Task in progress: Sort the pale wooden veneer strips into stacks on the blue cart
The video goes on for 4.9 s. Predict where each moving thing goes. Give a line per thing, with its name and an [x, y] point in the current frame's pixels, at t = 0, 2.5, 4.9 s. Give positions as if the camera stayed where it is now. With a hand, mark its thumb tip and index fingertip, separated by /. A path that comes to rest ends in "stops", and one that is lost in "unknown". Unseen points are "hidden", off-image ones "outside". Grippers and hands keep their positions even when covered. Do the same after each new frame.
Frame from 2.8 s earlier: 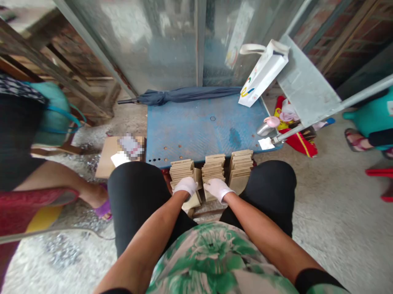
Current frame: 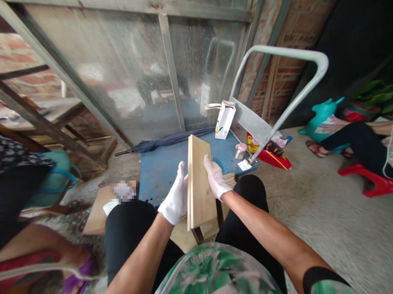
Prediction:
pale wooden veneer strip: [201, 180] [176, 196] [177, 173]
pale wooden veneer strip: [190, 182] [172, 199] [158, 205]
left hand: [183, 166]/[201, 169] [168, 187]/[180, 184] [154, 194]/[162, 196]
right hand: [204, 157]/[201, 166] [169, 214]/[180, 192] [174, 181]/[184, 172]

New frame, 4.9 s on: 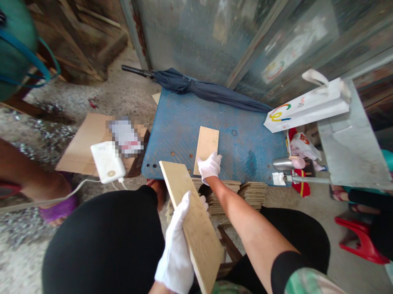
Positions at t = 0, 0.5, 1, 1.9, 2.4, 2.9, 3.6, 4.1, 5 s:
pale wooden veneer strip: [193, 222] [198, 217] [204, 211] [213, 212] [212, 164] [209, 149] stops
left hand: [190, 197]/[196, 198] [196, 198]/[209, 194] [197, 200]/[217, 189] [206, 194]/[229, 194] [205, 195]/[211, 190] unknown
right hand: [198, 158]/[213, 152] [220, 182]/[218, 178] [207, 241]/[228, 192] [203, 250]/[207, 202] [203, 178]/[209, 167] [196, 158]/[221, 148] [195, 157]/[217, 150] [193, 155]/[219, 146] [211, 179]/[210, 179]

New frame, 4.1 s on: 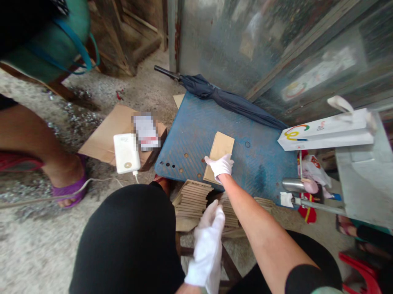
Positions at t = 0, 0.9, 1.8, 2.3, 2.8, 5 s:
pale wooden veneer strip: hidden hidden [192, 239] [191, 236] [194, 236] [290, 293]
left hand: [226, 208]/[219, 202] [204, 200]/[204, 190] [197, 206]/[193, 203] [196, 213]/[190, 204] [193, 230]/[189, 216] [232, 204]/[258, 215]
right hand: [205, 159]/[231, 154] [222, 187]/[220, 187] [204, 240]/[201, 220] [201, 235]/[200, 219] [206, 235]/[203, 221] [373, 280]/[335, 258]

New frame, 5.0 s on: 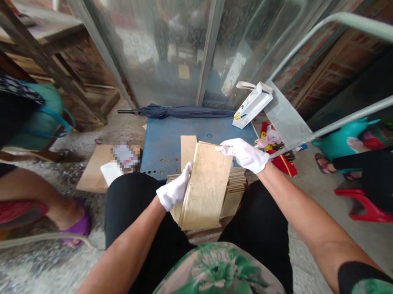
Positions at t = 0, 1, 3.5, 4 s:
pale wooden veneer strip: [208, 185] [194, 166] [195, 148] [189, 150]
pale wooden veneer strip: [189, 186] [181, 172] [174, 177] [169, 177]
left hand: [183, 167]/[200, 165] [174, 148]/[200, 148] [173, 161]/[177, 162] [167, 163]/[175, 168]

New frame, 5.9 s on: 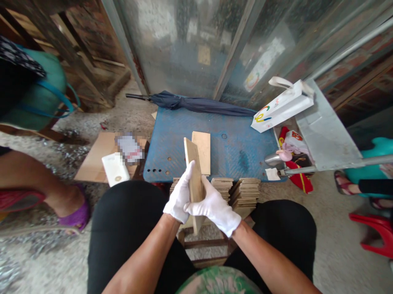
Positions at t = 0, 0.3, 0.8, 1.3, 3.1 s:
pale wooden veneer strip: [195, 183] [189, 178] [198, 172] [205, 150] [199, 153]
left hand: [192, 163]/[200, 165] [181, 159]/[193, 158] unknown
right hand: [183, 209]/[192, 175] [180, 204]/[188, 173] [188, 181]/[193, 170] [193, 160]/[212, 153] [200, 158]/[210, 154]

